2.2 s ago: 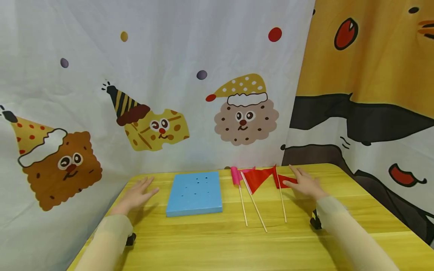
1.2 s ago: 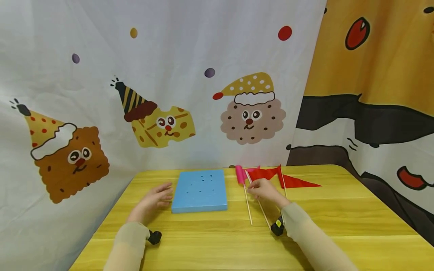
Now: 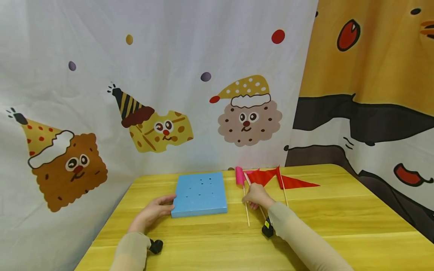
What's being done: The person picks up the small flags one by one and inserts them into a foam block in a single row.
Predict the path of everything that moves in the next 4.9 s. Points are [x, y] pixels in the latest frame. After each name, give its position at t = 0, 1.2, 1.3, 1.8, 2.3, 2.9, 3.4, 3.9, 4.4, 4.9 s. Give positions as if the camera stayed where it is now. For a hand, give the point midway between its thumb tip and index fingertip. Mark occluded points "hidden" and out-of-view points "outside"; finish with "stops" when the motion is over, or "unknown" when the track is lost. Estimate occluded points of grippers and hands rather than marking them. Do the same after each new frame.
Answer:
pink flag on wooden stick: [243, 187] [244, 185] [244, 183] [244, 177] [239, 164] [223, 155] [208, 152] [200, 150] [195, 152] [191, 154]
right hand: [247, 203] [247, 195] [247, 194] [247, 186] [243, 176] [225, 169] [208, 165] [197, 163] [191, 165] [189, 168]

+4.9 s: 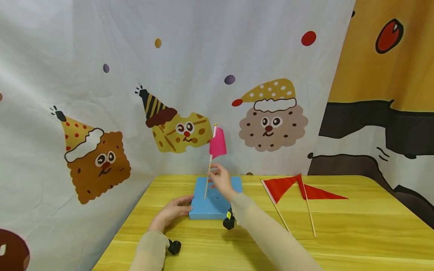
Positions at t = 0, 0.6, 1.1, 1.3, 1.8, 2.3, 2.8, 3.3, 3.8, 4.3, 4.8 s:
red flag on wooden stick: [274, 201] [274, 201] [274, 201] [274, 201] [274, 201] [274, 201] [291, 211] [288, 208] [292, 207] [291, 207] [295, 198]
right hand: [208, 171] [207, 175] [210, 178] [221, 178] [262, 182] [281, 207] [279, 215] [281, 217] [283, 215] [279, 211] [279, 200]

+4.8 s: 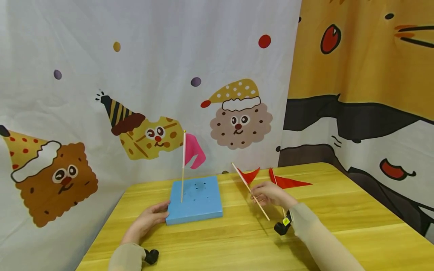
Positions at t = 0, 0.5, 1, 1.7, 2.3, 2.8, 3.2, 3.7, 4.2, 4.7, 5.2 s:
red flag on wooden stick: [247, 185] [243, 171] [240, 164] [218, 157] [200, 155] [195, 156] [194, 156] [194, 159] stops
right hand: [252, 193] [248, 181] [244, 175] [217, 172] [198, 169] [194, 170] [193, 170] [194, 173] [193, 178] stops

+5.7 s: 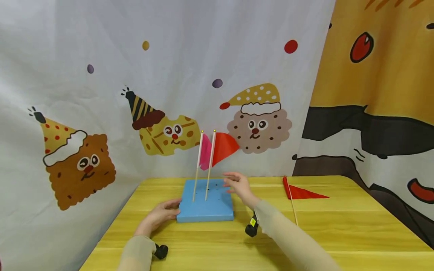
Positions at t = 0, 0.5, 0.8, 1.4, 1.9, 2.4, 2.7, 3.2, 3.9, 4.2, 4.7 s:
red flag on wooden stick: [292, 199] [292, 199] [292, 199] [292, 199] [292, 199] [293, 200] [290, 201] [292, 200] [290, 200] [289, 197] [284, 181]
right hand: [225, 177] [259, 180] [281, 183] [299, 197] [296, 206] [296, 211] [298, 210] [297, 209] [294, 208] [292, 204] [287, 189]

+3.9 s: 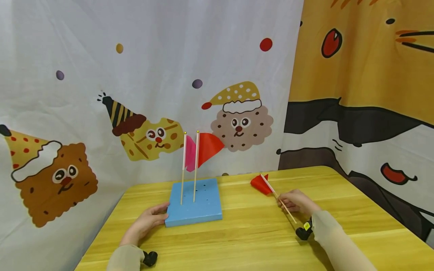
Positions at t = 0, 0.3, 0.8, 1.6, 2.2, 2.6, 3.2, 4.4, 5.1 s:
red flag on wooden stick: [275, 193] [273, 191] [268, 176] [242, 161] [223, 152] [215, 153] [209, 155] [207, 160] [209, 161]
right hand: [280, 201] [278, 197] [272, 183] [243, 171] [222, 167] [214, 168] [208, 170] [206, 174] [207, 179]

